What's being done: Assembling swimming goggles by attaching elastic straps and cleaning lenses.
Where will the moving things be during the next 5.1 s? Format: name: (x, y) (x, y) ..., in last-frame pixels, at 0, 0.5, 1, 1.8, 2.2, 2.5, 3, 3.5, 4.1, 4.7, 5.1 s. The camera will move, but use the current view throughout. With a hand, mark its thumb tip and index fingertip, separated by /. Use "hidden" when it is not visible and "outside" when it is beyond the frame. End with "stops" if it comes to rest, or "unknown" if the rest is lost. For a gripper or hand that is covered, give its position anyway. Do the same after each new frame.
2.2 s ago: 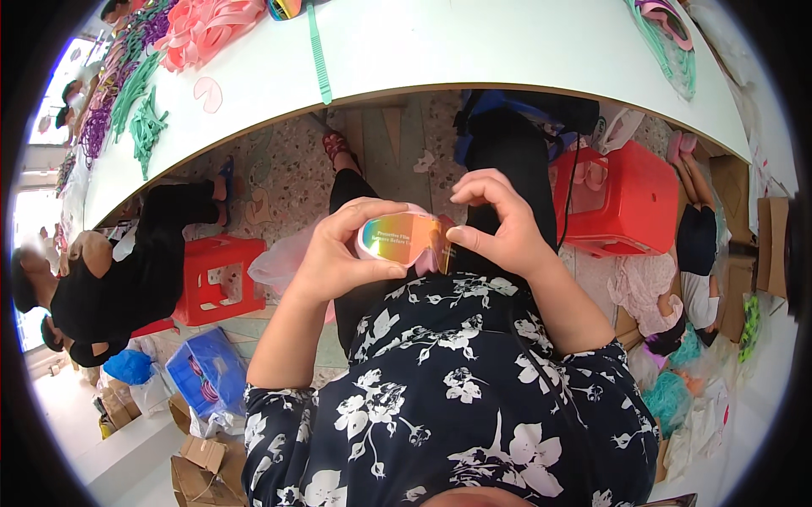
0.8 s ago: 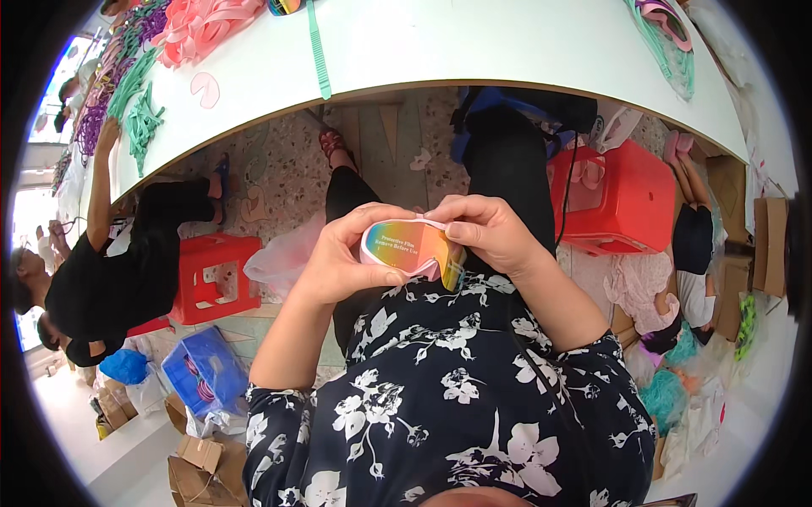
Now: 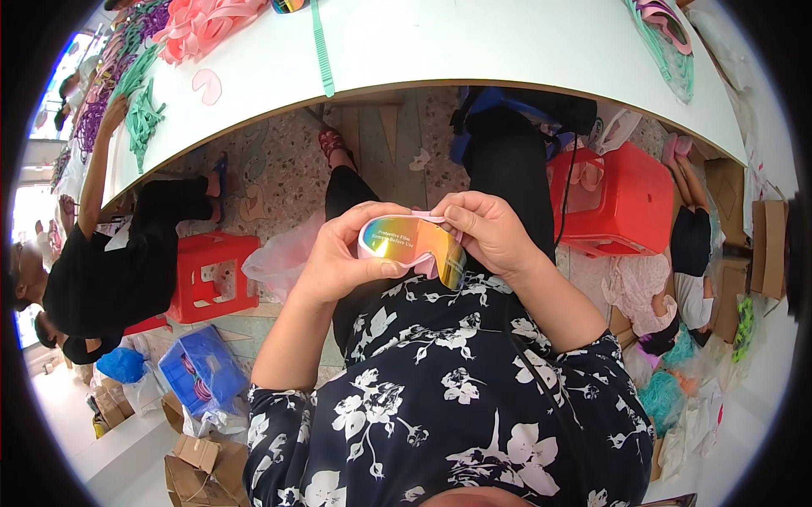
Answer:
rainbow goggle lens with pink seal: (412, 245) (411, 245) (413, 240) (401, 239) (405, 236) (414, 244) (430, 246) (429, 241) (425, 229) (443, 234) (444, 234)
left hand: (402, 274)/(403, 214) (403, 276)/(404, 216) (400, 263)/(400, 209) (401, 270)/(392, 207) (402, 268)/(394, 206) (408, 264)/(410, 208) (419, 269)/(412, 217) (412, 254)/(399, 209) (383, 229)/(383, 200) (419, 246)/(409, 207) (421, 240)/(411, 212)
right hand: (450, 212)/(432, 215) (450, 227)/(436, 219) (451, 227)/(439, 219) (431, 272)/(428, 220) (431, 266)/(434, 222) (432, 270)/(430, 226) (451, 228)/(430, 218) (465, 220)/(441, 212) (462, 218)/(444, 207) (479, 217)/(468, 214) (486, 218)/(474, 211)

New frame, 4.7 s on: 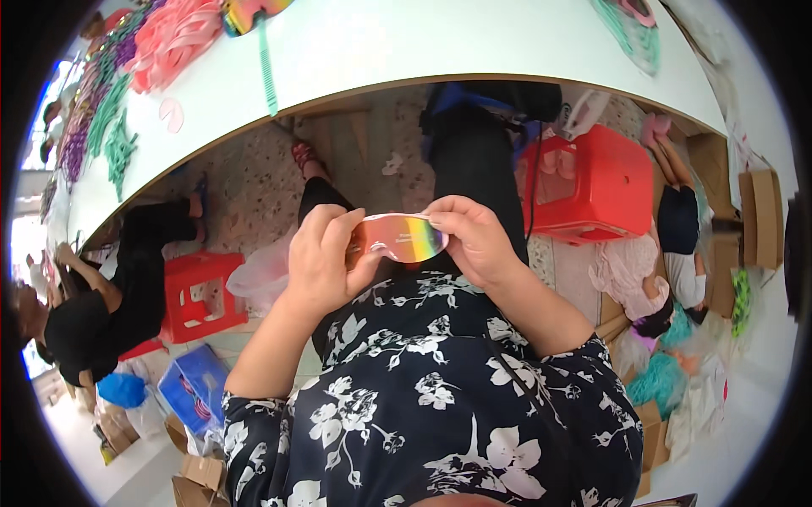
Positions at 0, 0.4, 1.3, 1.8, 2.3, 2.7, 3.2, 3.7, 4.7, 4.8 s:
rainbow goggle lens with pink seal: (398, 237) (399, 237) (387, 252) (389, 245) (393, 239) (393, 237) (394, 236) (392, 239) (396, 212) (397, 213)
left hand: (376, 250)/(361, 213) (374, 245)/(364, 218) (379, 266)/(354, 229) (365, 256)/(355, 224) (364, 248)/(356, 226) (351, 243)/(360, 226) (360, 242)/(360, 226) (375, 253)/(353, 220) (388, 234)/(353, 207) (388, 233)/(354, 206)
right hand: (434, 216)/(423, 214) (440, 216)/(429, 210) (426, 235)/(411, 223) (435, 230)/(409, 220) (444, 227)/(418, 210) (444, 228)/(418, 215) (441, 227)/(420, 210) (433, 228)/(422, 212) (431, 231)/(428, 184) (435, 229)/(429, 184)

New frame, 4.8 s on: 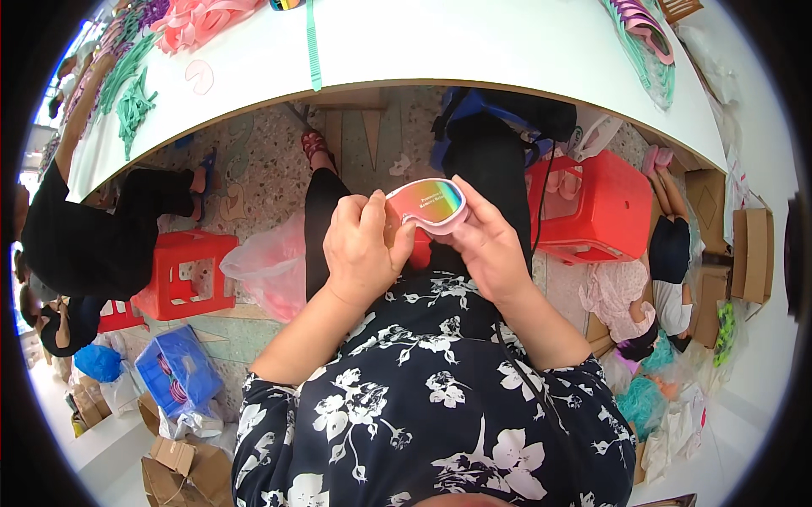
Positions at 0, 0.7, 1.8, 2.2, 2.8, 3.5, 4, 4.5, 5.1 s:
rainbow goggle lens with pink seal: (422, 205) (426, 190) (450, 206) (450, 211) (441, 224) (435, 232) (434, 231) (442, 186) (420, 198)
left hand: (410, 224)/(380, 194) (421, 204)/(393, 180) (455, 237)/(414, 192) (455, 250)/(414, 196) (426, 235)/(414, 206) (424, 245)/(416, 211) (421, 218)/(415, 210) (350, 187)/(359, 186) (213, 86)/(209, 73)
right hand: (459, 225)/(454, 182) (468, 221)/(454, 198) (442, 222)/(444, 199) (439, 225)/(441, 201) (467, 268)/(477, 225) (431, 248)/(436, 212) (425, 244)/(432, 213) (450, 211)/(465, 186) (440, 216)/(451, 188)

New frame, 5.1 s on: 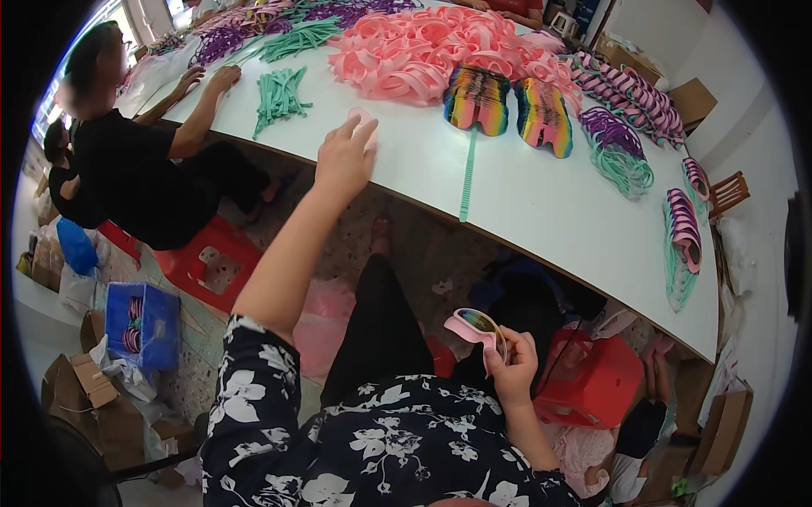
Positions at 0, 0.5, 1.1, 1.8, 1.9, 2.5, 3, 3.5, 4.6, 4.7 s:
rainbow goggle lens with pink seal: (478, 330) (479, 330) (473, 330) (478, 330) (480, 330) (469, 327) (469, 334) (452, 330) (469, 322) (465, 319)
small flat pink scrap: (364, 125) (362, 137) (353, 250) hidden hidden hidden hidden hidden hidden hidden
left hand: (373, 149)/(376, 136) (355, 152)/(355, 145) (347, 250)/(343, 244) (476, 348)/(485, 338) (485, 345)/(495, 337) (486, 341)/(486, 324) (480, 352)/(479, 342) (470, 345)/(470, 341) (474, 340)/(471, 327) (472, 339)/(469, 325)
right hand: (487, 349)/(503, 332) (488, 353)/(502, 332) (483, 352)/(494, 330) (485, 353)/(504, 329) (485, 356)/(505, 331) (467, 361)/(499, 330) (468, 351)/(482, 324) (603, 215)/(595, 214) (643, 155)/(638, 153) (642, 153)/(637, 152)

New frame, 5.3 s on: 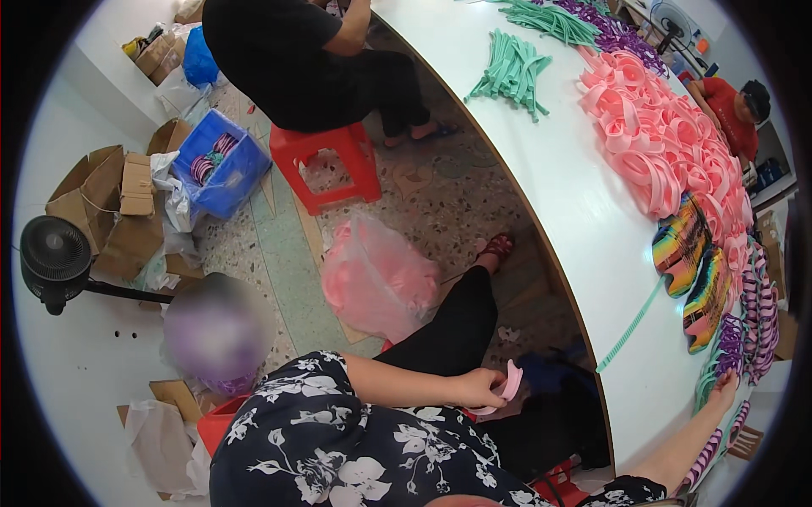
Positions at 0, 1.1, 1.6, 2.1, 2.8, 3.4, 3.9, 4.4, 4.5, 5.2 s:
rainbow goggle lens with pink seal: (509, 384) (534, 447) (516, 439) (514, 446) (535, 430) (525, 478) (518, 473) (510, 478) stops
purple goggle frame with green strap: hidden (580, 473) (524, 453) (512, 450) (535, 432) (523, 479) (521, 473) (514, 477) stops
left hand: (504, 406)/(505, 390) (523, 477)/(538, 462) (514, 461)/(524, 451) (505, 471)/(525, 453) (526, 456)/(538, 446) (526, 483)/(547, 455) (517, 479)/(537, 458) (508, 484)/(529, 468) (509, 480)/(532, 466) (519, 472)/(526, 469)
right hand: (739, 371)/(735, 371) outside/(583, 503) (527, 476)/(534, 465) (524, 467)/(532, 455) (534, 459)/(532, 454) (540, 476)/(545, 466) (515, 485)/(523, 483) (514, 488)/(526, 475) stops

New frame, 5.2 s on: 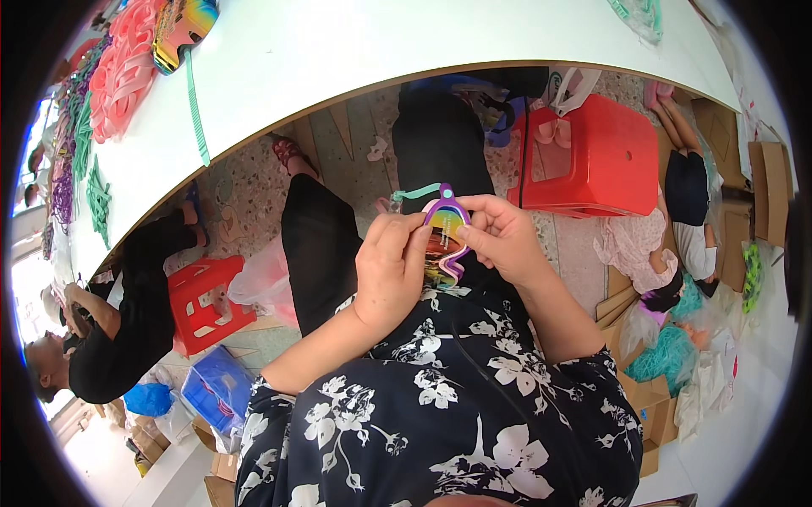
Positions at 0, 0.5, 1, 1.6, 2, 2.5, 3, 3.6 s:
rainbow goggle lens with pink seal: (443, 240) (451, 242) (455, 235) (449, 228) (452, 226) (445, 235) (417, 172) (451, 198)
purple goggle frame with green strap: (444, 232) (454, 233) (457, 227) (451, 223) (451, 220) (439, 227) (412, 174) (454, 202)
left hand: (425, 231)/(423, 220) (436, 226)/(437, 223) (441, 218)/(442, 218) (432, 249)/(424, 244) (445, 249)/(425, 243) (448, 234)/(432, 218) (370, 196)/(359, 183) (422, 188)/(421, 177)
right hand: (460, 231)/(455, 208) (470, 226)/(465, 210) (474, 209)/(476, 210) (457, 248)/(473, 219) (457, 243)/(475, 210) (477, 231)/(429, 206) (442, 209)/(456, 157) (457, 224)/(464, 183)

